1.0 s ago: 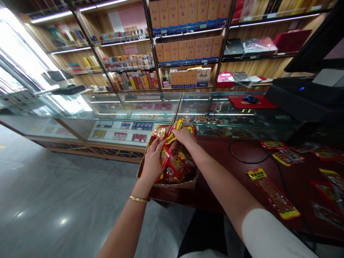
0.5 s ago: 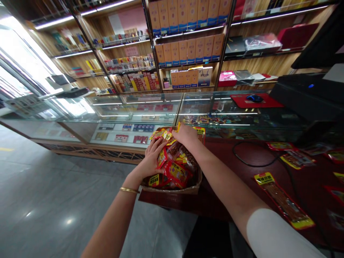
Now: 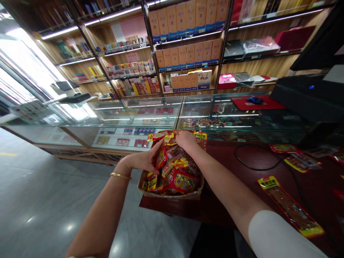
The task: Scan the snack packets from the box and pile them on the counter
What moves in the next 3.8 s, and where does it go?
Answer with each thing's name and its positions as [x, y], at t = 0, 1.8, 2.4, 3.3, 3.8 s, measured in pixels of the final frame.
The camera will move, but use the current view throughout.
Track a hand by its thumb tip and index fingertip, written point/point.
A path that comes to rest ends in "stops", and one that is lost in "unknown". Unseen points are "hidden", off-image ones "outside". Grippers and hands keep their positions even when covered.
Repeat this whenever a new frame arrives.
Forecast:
bunch of red snack packets: [297, 158] [297, 158] [297, 158] [302, 155] [290, 157]
bunch of clear and yellow snack packets: outside outside outside outside [343, 179]
left hand: [158, 176]/[165, 141] [213, 138]/[219, 124] [309, 171]/[301, 142] [313, 161]/[318, 147] [290, 161]/[298, 154]

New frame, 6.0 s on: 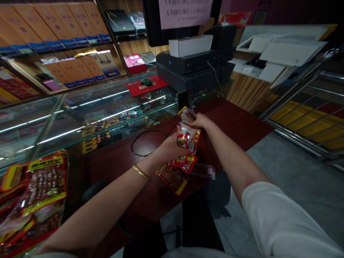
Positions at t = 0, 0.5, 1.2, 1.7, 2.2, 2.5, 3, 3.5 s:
bunch of red snack packets: [186, 147] [207, 167] [213, 175] [176, 190] outside outside [21, 181] [30, 187]
bunch of clear and yellow snack packets: [188, 116] [207, 116] [202, 119] [181, 132] [112, 159] outside outside outside
left hand: [192, 153]/[188, 140] [200, 171]/[202, 160] [202, 173]/[203, 169] [155, 193]/[163, 182] outside outside [10, 204]/[32, 181] [16, 186]/[33, 174]
right hand: [189, 120]/[191, 118] [207, 118]/[209, 118] [201, 119]/[201, 120] [185, 134]/[182, 133] [106, 185]/[101, 164] outside outside outside

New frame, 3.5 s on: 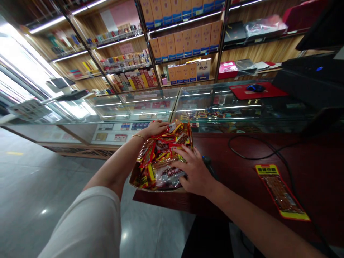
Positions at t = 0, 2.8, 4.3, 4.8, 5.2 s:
black barcode scanner: [209, 166] [209, 166] outside outside [314, 208]
small yellow-ended snack packet: hidden hidden [160, 147] [246, 161] [234, 161]
right hand: [182, 178]/[171, 168] outside outside/[321, 202] outside/[334, 213] unknown

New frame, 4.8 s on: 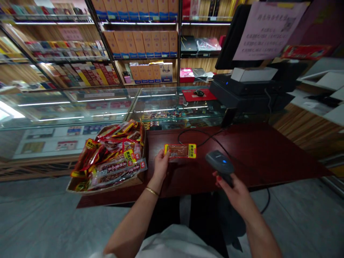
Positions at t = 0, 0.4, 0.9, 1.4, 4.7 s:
black barcode scanner: [221, 166] [210, 173] [198, 180] [200, 184] [204, 171]
small yellow-ended snack packet: [181, 151] [176, 152] [178, 149] [178, 150] [241, 145]
left hand: [172, 151]/[171, 150] [168, 150]/[167, 147] [168, 152]/[169, 146] [168, 152]/[169, 148] [75, 199]/[72, 195]

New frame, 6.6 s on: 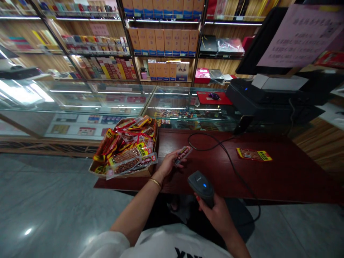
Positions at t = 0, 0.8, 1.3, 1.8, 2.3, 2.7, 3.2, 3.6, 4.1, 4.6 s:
black barcode scanner: [202, 188] [202, 192] [212, 192] [232, 200] [234, 201] [216, 186] [215, 187] [218, 188] [216, 185] [215, 184]
clear dark-red snack packet: [183, 155] [181, 155] [194, 153] [224, 158] [258, 164] stops
clear dark-red snack packet: hidden hidden hidden hidden hidden [136, 164] [138, 166] [171, 163] [187, 157] [192, 163]
left hand: [179, 155]/[184, 150] [176, 153]/[183, 152] [193, 154]/[190, 152] unknown
right hand: [198, 197]/[197, 194] [199, 202]/[199, 209] [207, 200]/[206, 205] [225, 205]/[220, 209] [223, 206]/[219, 212] [208, 197]/[206, 199] [208, 196]/[206, 198] [210, 197]/[208, 199] [210, 195]/[208, 192] [209, 191]/[209, 195]

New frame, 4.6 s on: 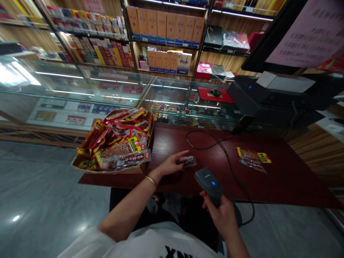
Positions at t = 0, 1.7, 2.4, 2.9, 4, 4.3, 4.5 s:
black barcode scanner: [210, 186] [233, 206] [206, 186] [210, 188] [211, 190] [204, 190] [202, 190]
clear dark-red snack packet: [187, 162] hidden [233, 164] stops
clear dark-red snack packet: [133, 159] [133, 159] [133, 159] [133, 155] [161, 157] [180, 148] [183, 149]
right hand: [204, 193]/[203, 196] [224, 211]/[220, 214] [199, 197]/[198, 198] [204, 197]/[203, 199] [204, 200]/[202, 202] [199, 200]/[198, 202] [197, 199]/[197, 201]

